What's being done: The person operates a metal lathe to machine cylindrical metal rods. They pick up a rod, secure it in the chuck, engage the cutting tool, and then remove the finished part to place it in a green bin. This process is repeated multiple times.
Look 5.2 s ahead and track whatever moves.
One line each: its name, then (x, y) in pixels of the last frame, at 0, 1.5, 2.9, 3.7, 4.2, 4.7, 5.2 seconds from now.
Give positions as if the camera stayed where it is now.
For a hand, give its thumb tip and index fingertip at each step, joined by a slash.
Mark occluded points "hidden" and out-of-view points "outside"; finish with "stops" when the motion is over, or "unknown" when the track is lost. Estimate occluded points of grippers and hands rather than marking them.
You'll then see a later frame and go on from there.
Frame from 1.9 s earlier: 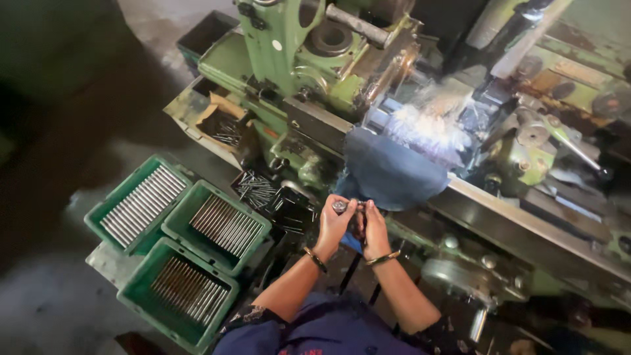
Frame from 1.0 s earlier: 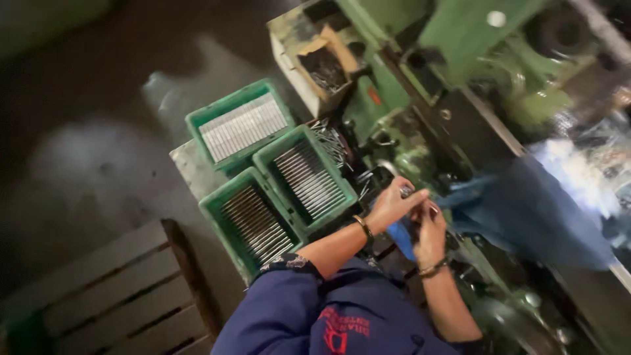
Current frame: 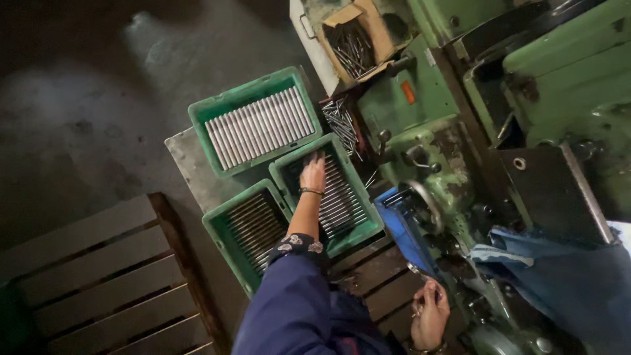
steel rod: hidden (295, 267) (340, 263) outside outside outside outside
small metal drive clamp: (416, 270) (419, 274) (446, 311) outside outside outside outside
left hand: (320, 165)/(323, 152) (287, 262)/(287, 261) (346, 263)/(335, 255) outside outside outside outside
right hand: (433, 283)/(426, 279) (439, 285)/(433, 281) (470, 328)/(459, 319) outside outside outside outside

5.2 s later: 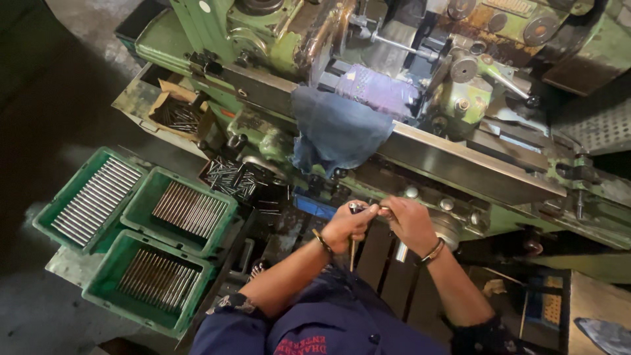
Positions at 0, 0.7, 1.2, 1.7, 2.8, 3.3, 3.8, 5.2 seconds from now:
steel rod: (399, 45) (399, 45) (399, 45) hidden (387, 63) (382, 66) (379, 77) (397, 145)
steel rod: (353, 245) (370, 201) (326, 214) (394, 40) (380, 49) (380, 51) (391, 51) (439, 14)
small metal drive clamp: (362, 208) (378, 201) (303, 205) (372, 25) (364, 38) (363, 39) (368, 41) (418, 0)
small metal drive clamp: (375, 34) (375, 34) (375, 34) (375, 34) (368, 66) (366, 66) (367, 68) (402, 119)
tailstock lever with black knob: (511, 86) (511, 86) (511, 86) (493, 87) (485, 94) (484, 92) (486, 89) (510, 77)
left hand: (374, 206)/(366, 214) (387, 200)/(377, 197) (309, 198)/(314, 197) (384, 40)/(386, 45) (384, 54)/(381, 60) (382, 53)/(377, 59) (382, 55)/(383, 59) (404, 137)/(406, 135)
right hand: (380, 212)/(384, 206) (397, 199)/(396, 198) (426, 176)/(422, 176) (507, 97)/(512, 99) (500, 117)/(505, 128) (500, 115)/(506, 124) (498, 112)/(503, 123) (467, 219)/(470, 219)

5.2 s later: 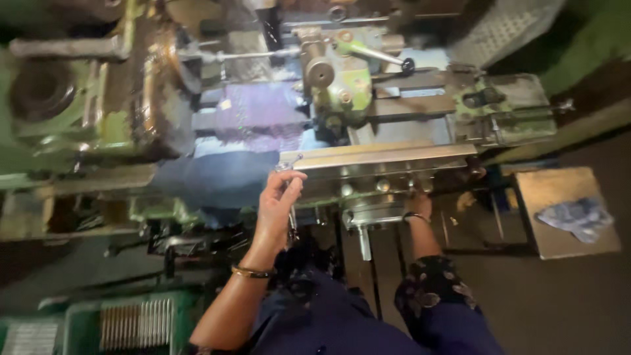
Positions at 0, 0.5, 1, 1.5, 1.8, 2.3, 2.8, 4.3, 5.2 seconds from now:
steel rod: (292, 209) (268, 248) (231, 283) (220, 279) (232, 260) (213, 293) (136, 298) (93, 321) (191, 318)
small metal drive clamp: (285, 169) (249, 219) (208, 264) (197, 267) (218, 252) (175, 260) (125, 270) (100, 281) hidden
flat metal snap gauge: hidden hidden hidden (307, 200) (279, 229) (247, 255) (230, 275) (236, 288) (244, 248)
left hand: (300, 180)/(302, 173) (252, 220)/(247, 208) (208, 262)/(207, 254) (190, 264)/(193, 265) (197, 241)/(201, 231) (192, 256)/(201, 245) (96, 267)/(104, 266) (112, 270)/(105, 273) (218, 272)/(212, 274)
right hand: (412, 182)/(415, 178) (313, 191)/(306, 184) (292, 173)/(297, 155) (300, 202)/(304, 191) (279, 236)/(275, 223) (244, 263)/(245, 240) (229, 281)/(228, 258) (232, 288)/(233, 266) (234, 268)/(239, 245)

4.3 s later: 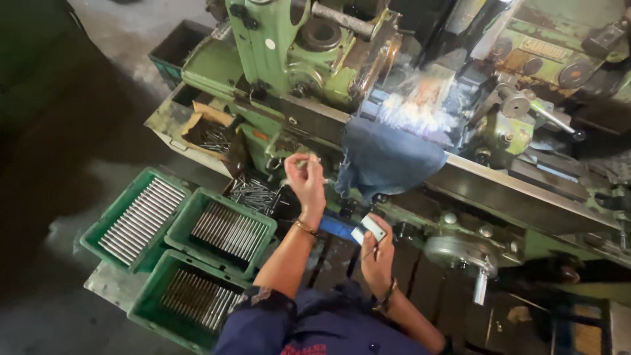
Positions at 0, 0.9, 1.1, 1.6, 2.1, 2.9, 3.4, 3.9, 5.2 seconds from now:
steel rod: (317, 176) (371, 213) (345, 192) (313, 225) (313, 237) (368, 228) (361, 237) (364, 226) (218, 220)
small metal drive clamp: (304, 164) hidden hidden (298, 212) (294, 218) (372, 224) (365, 234) (370, 225) (366, 209)
flat metal snap gauge: (370, 230) (383, 207) (377, 218) (411, 227) hidden hidden hidden hidden hidden
left hand: (320, 159)/(313, 159) (382, 202)/(379, 200) (342, 170)/(335, 171) (300, 202)/(291, 202) (297, 211)/(303, 212) (381, 222)/(368, 220) (380, 228)/(365, 235) (381, 220)/(373, 226) (222, 221)/(212, 219)
right hand: (369, 226)/(374, 213) (368, 217)/(378, 204) (372, 228)/(376, 215) (409, 213)/(405, 215) (409, 203)/(409, 207) (389, 215)/(375, 225) (381, 228)/(373, 239) (384, 230)/(377, 229) (376, 208)/(375, 209)

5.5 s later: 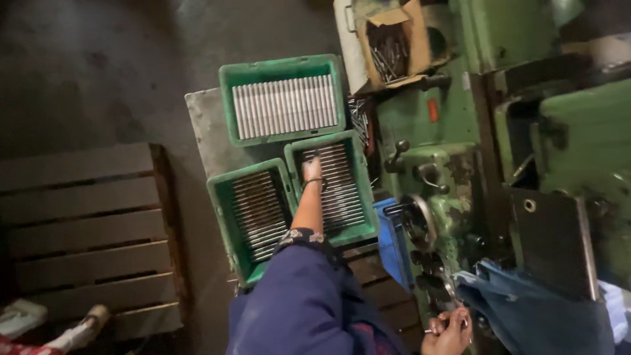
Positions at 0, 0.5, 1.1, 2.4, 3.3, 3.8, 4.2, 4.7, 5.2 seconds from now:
steel rod: hidden hidden (279, 232) (276, 225) outside outside outside outside outside
small metal drive clamp: (453, 293) (445, 280) (444, 280) (455, 344) outside outside outside outside outside
left hand: (323, 148)/(314, 159) (335, 161)/(326, 153) (272, 230)/(272, 229) (274, 209)/(271, 205) outside outside outside outside outside
right hand: (463, 311)/(459, 308) (460, 292)/(457, 287) (456, 295)/(453, 292) outside/(461, 348) outside outside outside outside outside

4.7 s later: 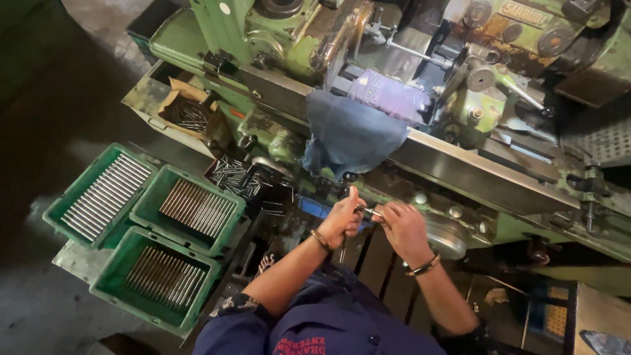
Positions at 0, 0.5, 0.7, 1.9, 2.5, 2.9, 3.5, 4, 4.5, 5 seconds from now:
steel rod: (414, 53) (414, 53) (414, 53) hidden (407, 65) (396, 75) (389, 89) (391, 89) (391, 94) (411, 92)
steel rod: (345, 237) (367, 241) (377, 196) (412, 76) (402, 70) (400, 72) (398, 71) (406, 71) (399, 65) (399, 65)
small metal drive clamp: (390, 38) (390, 38) (390, 38) (390, 38) (384, 53) (378, 72) (374, 76) (375, 78) (377, 81) (408, 69)
small metal drive clamp: (366, 211) (373, 206) (383, 196) (397, 52) (387, 60) (383, 61) stops
tailstock lever with black knob: (525, 97) (525, 97) (525, 97) (502, 105) (498, 110) (498, 112) (498, 111) (506, 106) (511, 110) (511, 110)
left hand: (355, 189)/(363, 207) (384, 202)/(376, 208) (400, 195)/(389, 194) (407, 61)/(410, 66) (400, 54)/(400, 57) (394, 60)/(394, 63) (391, 64)/(391, 66) (389, 64)/(390, 67) (390, 62)/(385, 73) (410, 68)/(413, 64)
right hand: (375, 220)/(378, 212) (391, 203)/(394, 200) (408, 196)/(411, 195) (514, 114)/(519, 115) (510, 124)/(513, 129) (510, 124)/(514, 131) (510, 124)/(514, 131) (519, 117)/(522, 111) (573, 195)/(569, 189) (476, 233)/(481, 230)

